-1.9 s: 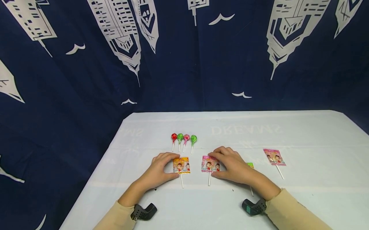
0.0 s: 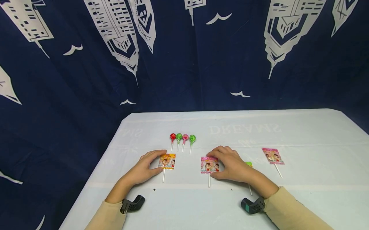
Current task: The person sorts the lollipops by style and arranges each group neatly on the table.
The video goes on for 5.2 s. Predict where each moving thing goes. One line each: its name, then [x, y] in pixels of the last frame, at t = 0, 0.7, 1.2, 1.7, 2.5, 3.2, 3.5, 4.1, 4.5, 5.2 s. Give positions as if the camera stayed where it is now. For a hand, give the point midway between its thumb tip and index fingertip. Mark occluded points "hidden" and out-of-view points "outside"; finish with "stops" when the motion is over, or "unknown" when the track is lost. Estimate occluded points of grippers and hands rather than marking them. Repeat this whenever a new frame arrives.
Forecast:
flat lollipop in pink wrapper: [210, 165] [207, 162] [190, 161] [186, 163] stops
right hand: [213, 166] [211, 161] [193, 160] [188, 163] [187, 162] [189, 160] [197, 157] [227, 156] [240, 162] [245, 171]

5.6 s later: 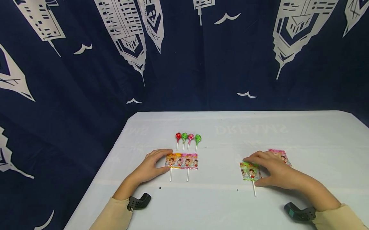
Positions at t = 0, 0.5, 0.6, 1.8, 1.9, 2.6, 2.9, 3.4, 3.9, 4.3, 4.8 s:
flat lollipop in green wrapper: [251, 171] [251, 171] [250, 171] [244, 165] [241, 165] [216, 161] [208, 162] stops
right hand: [252, 173] [252, 173] [252, 173] [245, 166] [242, 165] [218, 161] [210, 162] [208, 162] [209, 162] [209, 162] [211, 158]

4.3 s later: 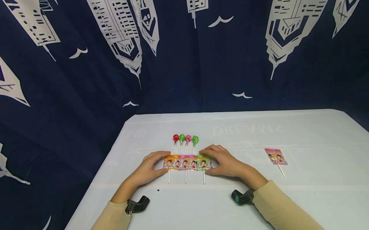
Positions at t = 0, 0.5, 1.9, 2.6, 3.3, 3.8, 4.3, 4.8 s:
flat lollipop in pink wrapper: [276, 157] [276, 157] [276, 157] [276, 157] [278, 158] [277, 157] [271, 158] [259, 158]
right hand: [206, 162] [208, 159] [271, 154] [278, 157] [279, 156] [277, 155] [272, 156] [259, 158]

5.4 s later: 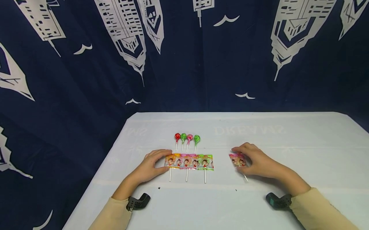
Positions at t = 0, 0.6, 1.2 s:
flat lollipop in pink wrapper: [239, 160] [223, 160] [221, 162]
right hand: [238, 160] [222, 160] [219, 162]

